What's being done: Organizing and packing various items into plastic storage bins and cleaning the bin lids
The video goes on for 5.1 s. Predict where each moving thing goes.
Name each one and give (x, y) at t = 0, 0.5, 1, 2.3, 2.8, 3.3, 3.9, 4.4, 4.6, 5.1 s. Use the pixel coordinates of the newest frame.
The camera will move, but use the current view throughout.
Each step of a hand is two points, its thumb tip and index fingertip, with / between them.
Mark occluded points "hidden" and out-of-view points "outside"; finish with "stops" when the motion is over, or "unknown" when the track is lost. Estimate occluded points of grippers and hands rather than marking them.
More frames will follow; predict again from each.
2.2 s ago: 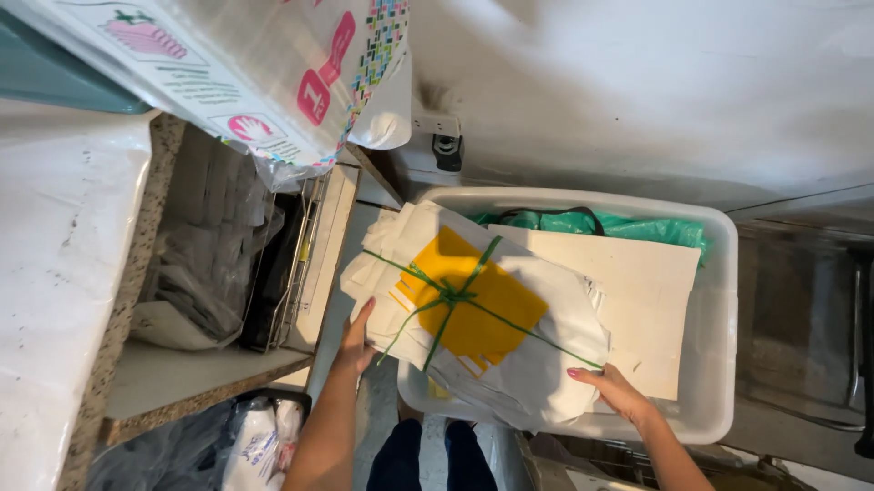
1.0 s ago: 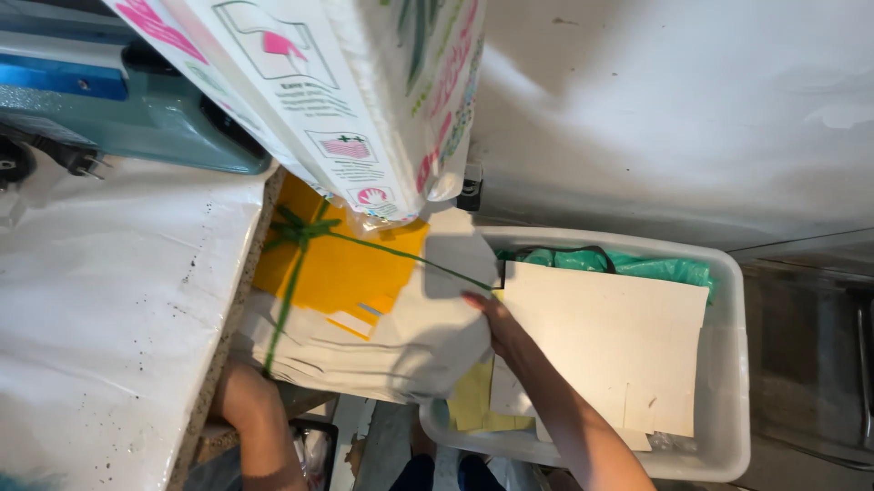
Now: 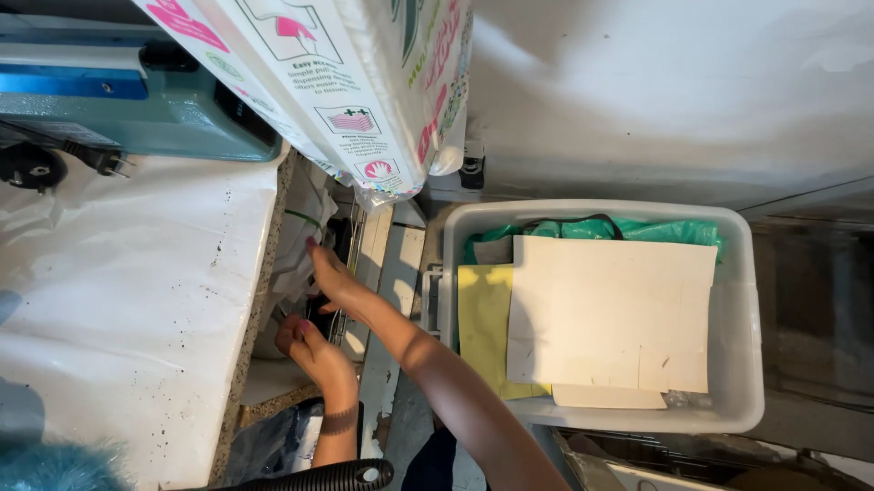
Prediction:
white fabric bundle with yellow piece and green string: (298, 239) (274, 228) stops
stack of white cardboard sheets: (610, 316) (610, 316) (624, 301) (663, 297) (610, 363) (534, 302) (561, 293) (583, 294) (609, 297) (545, 289)
left hand: (306, 325)/(303, 318) (424, 334)/(427, 340) (496, 373)/(496, 370) (549, 350)/(526, 373) (498, 358)/(474, 334) (457, 299)/(427, 273) (458, 308)/(441, 281) (505, 295)/(494, 263) (532, 297)/(524, 266) (465, 291)/(456, 259)
right hand: (313, 237)/(315, 246) (474, 329)/(479, 331) (634, 359)/(639, 366) (704, 391)/(688, 377) unknown

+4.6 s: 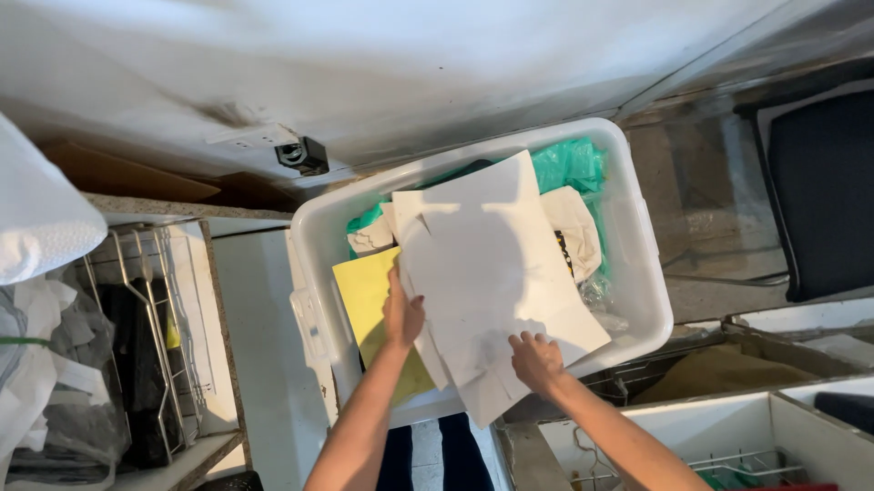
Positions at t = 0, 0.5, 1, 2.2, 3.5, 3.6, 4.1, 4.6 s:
stack of white cardboard sheets: (489, 284) (421, 292) (418, 291) (447, 389) hidden hidden hidden hidden
left hand: (417, 299)/(398, 267) (344, 314)/(320, 282) (393, 343)/(371, 312) (444, 477)/(456, 449) outside outside outside outside
right hand: (517, 358)/(516, 346) (507, 378)/(498, 370) (495, 376)/(487, 364) outside outside outside outside outside

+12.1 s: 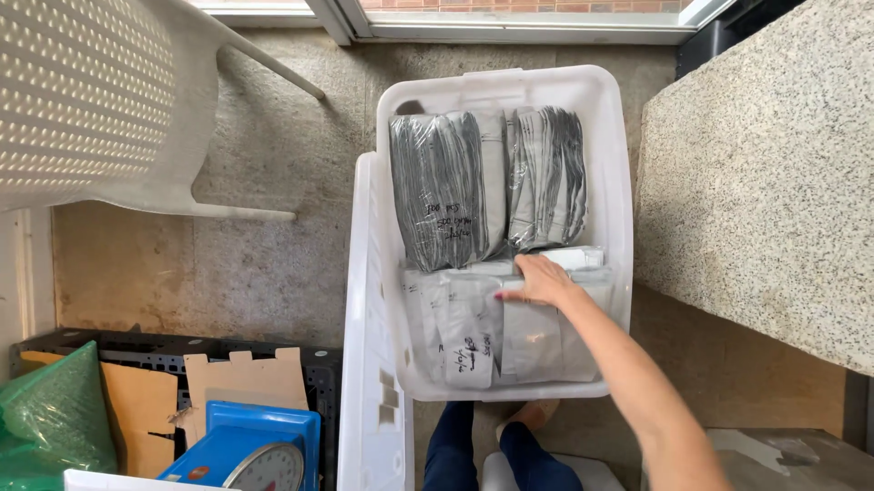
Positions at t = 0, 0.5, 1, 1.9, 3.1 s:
white plastic bin lid with two taped labels: hidden hidden (366, 277) (490, 298) (550, 292)
plastic pack of white pouches marked 250 grams: (516, 327) (525, 333) (550, 397) hidden outside
right hand: (496, 298)/(520, 278) (545, 366)/(520, 303) (569, 409)/(548, 393) unknown

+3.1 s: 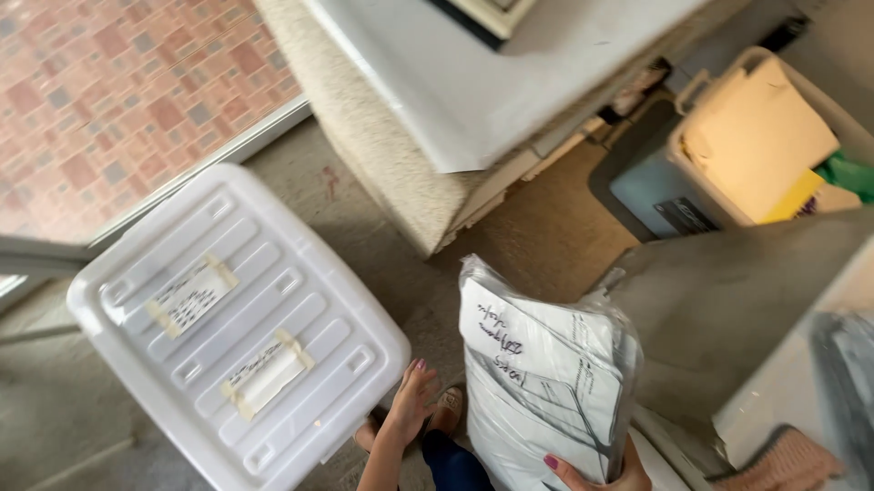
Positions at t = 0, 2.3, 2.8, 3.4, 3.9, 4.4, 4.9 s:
plastic pack of white pouches marked 250 grams: (546, 382) outside outside (830, 162) (848, 151) (836, 157) (846, 164)
plastic pack of white pouches marked 500 grams: (847, 396) (847, 396) (856, 300) (865, 206) (788, 205) (806, 207) (807, 225)
left hand: (420, 362)/(418, 358) outside outside (845, 119)/(839, 120) (821, 133)/(852, 121) (807, 148)/(837, 141) (821, 172)/(842, 159)

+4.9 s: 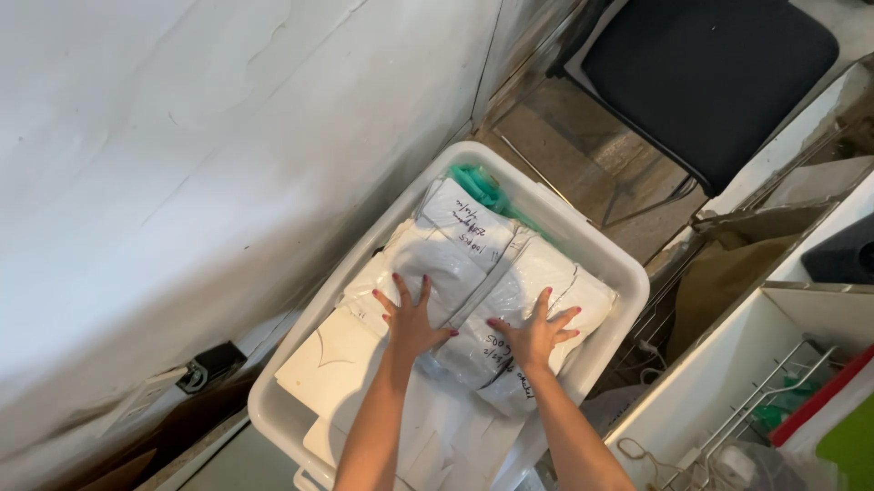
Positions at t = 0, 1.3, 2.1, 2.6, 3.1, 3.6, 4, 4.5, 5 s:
plastic pack of white pouches marked 500 grams: (526, 321) (529, 340) (529, 340) hidden hidden hidden hidden hidden hidden
left hand: (456, 335)/(425, 277) outside outside outside outside outside outside unknown
right hand: (489, 320)/(548, 290) outside outside outside outside outside outside outside outside

